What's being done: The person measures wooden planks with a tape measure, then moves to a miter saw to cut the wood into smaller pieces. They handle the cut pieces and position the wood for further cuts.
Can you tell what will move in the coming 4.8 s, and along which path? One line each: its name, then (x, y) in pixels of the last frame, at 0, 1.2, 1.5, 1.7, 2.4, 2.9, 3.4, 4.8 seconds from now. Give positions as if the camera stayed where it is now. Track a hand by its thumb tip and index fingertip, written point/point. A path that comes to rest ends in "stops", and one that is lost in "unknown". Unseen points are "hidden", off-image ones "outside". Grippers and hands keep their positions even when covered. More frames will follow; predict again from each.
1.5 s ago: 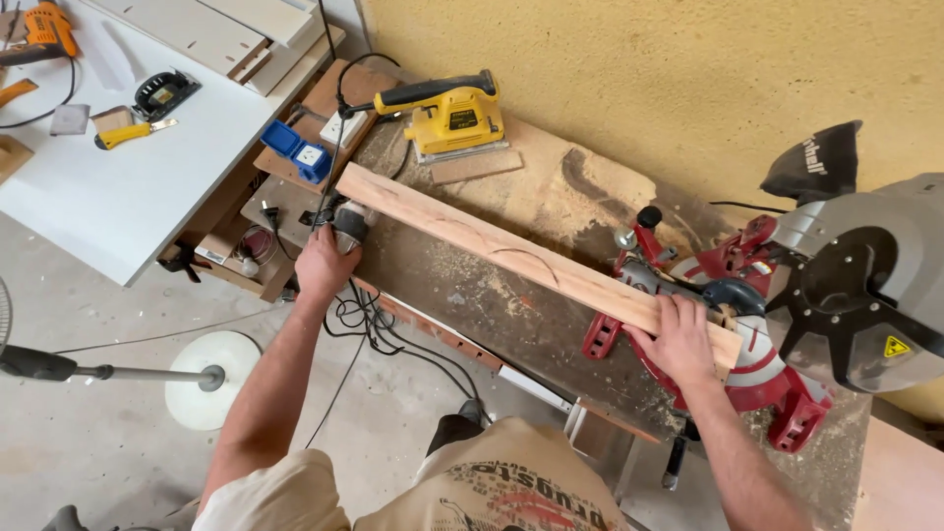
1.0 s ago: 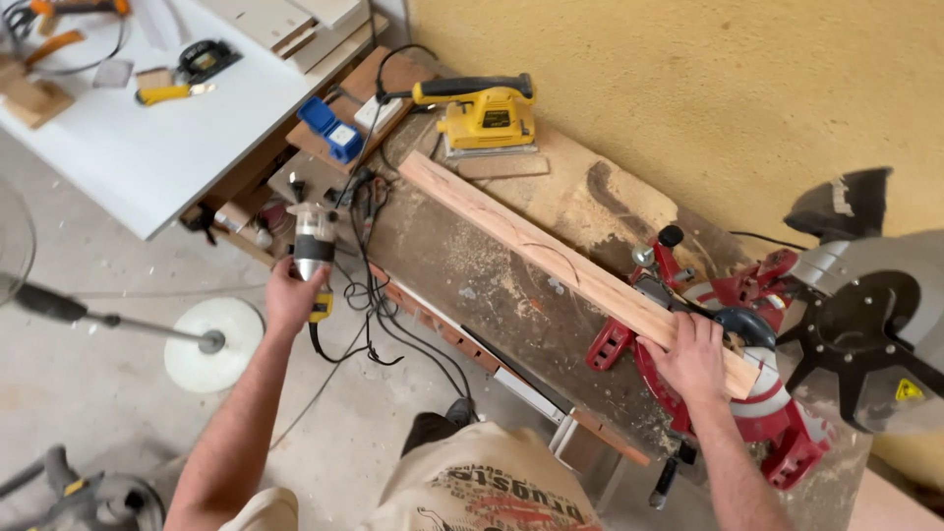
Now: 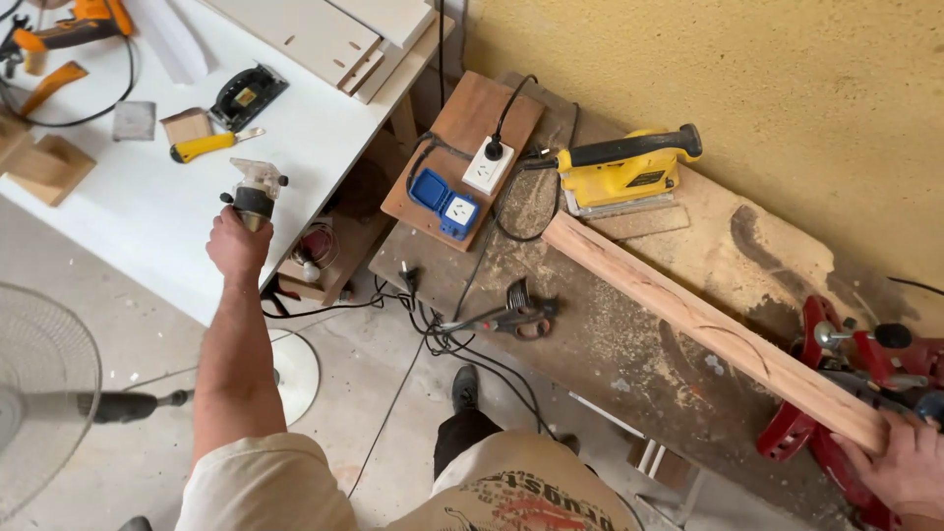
long wooden plank: (723, 336) (744, 344) (744, 344) (744, 344) (736, 343) (716, 331) (722, 333) (738, 342)
black and red scissors: (509, 319) (478, 254) (478, 274) stops
left hand: (266, 225)/(237, 217) (462, 326)/(467, 306) (496, 317)/(491, 306) (600, 349)/(601, 334) (749, 381)/(772, 345) (737, 373)/(756, 333) (743, 376)/(764, 337) (867, 435)/(904, 425)
right hand: (839, 440)/(889, 410) (490, 290)/(480, 277) (630, 372)/(631, 371) (809, 469)/(814, 470) outside outside outside outside

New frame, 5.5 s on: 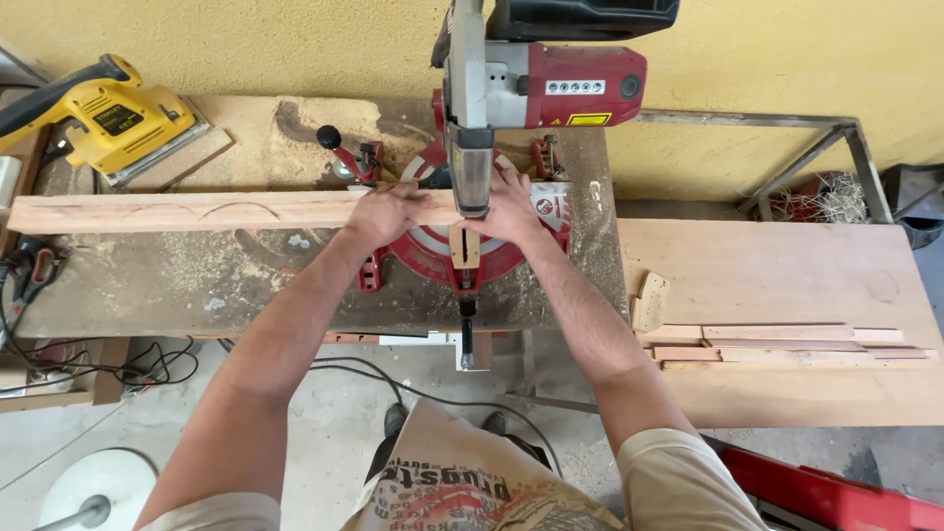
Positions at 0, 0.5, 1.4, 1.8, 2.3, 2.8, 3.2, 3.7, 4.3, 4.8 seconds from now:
long wooden plank: (254, 209) (271, 207) (180, 241) (178, 358) (247, 237) (242, 204) stops
left hand: (416, 229)/(433, 205) (308, 223)/(276, 225) (183, 326)/(145, 302) (197, 388)/(177, 345) (259, 261)/(260, 237) (268, 232)/(271, 196) (389, 237)/(395, 210) (428, 223)/(430, 203) (426, 224)/(428, 202) (360, 235)/(363, 199)
right hand: (456, 229)/(467, 191) (457, 225)/(462, 188) (371, 302)/(366, 294) (374, 288)/(389, 253) (445, 243)/(456, 224) (442, 220)/(448, 202) (444, 220)/(449, 201) (453, 219)/(453, 204) (454, 220)/(454, 205) (445, 221)/(455, 208)

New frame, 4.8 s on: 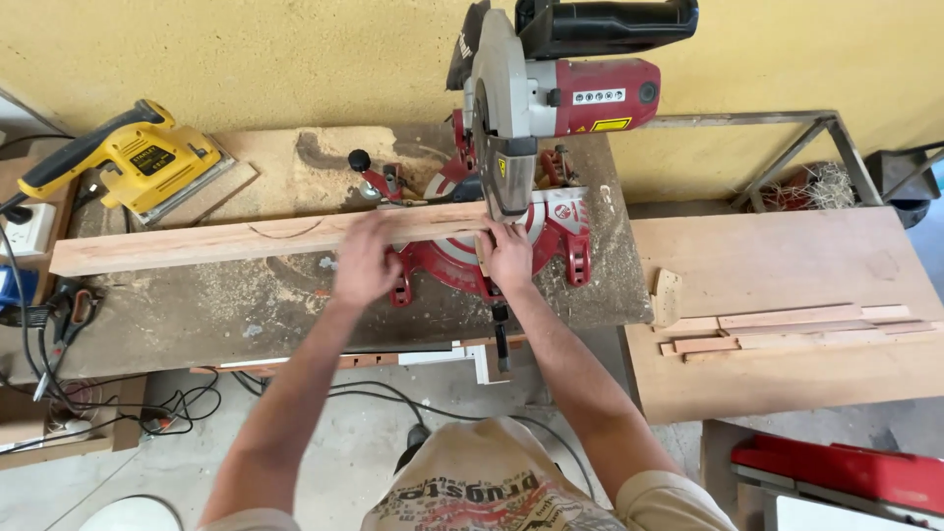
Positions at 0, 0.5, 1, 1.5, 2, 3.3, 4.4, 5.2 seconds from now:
long wooden plank: (277, 237) (274, 253) (260, 263) (261, 237) (272, 236) (279, 238) (267, 242) (252, 239)
red and silver miter saw: (513, 140) (513, 140) (513, 140) (513, 140) (513, 140) (513, 140) (502, 157) (484, 192)
left hand: (395, 253)/(398, 217) (321, 257)/(320, 233) (338, 238)/(319, 250) (333, 214)/(318, 224) (436, 250)/(442, 224) (424, 237)/(451, 219) (397, 241)/(450, 218) (411, 236)/(443, 215)
right hand: (475, 233)/(484, 219) (471, 239)/(489, 215) (461, 257)/(482, 215) (463, 233)/(475, 201) (467, 235)/(480, 201) (477, 233)/(480, 225) (557, 67)/(599, 65) (563, 237)/(573, 210)

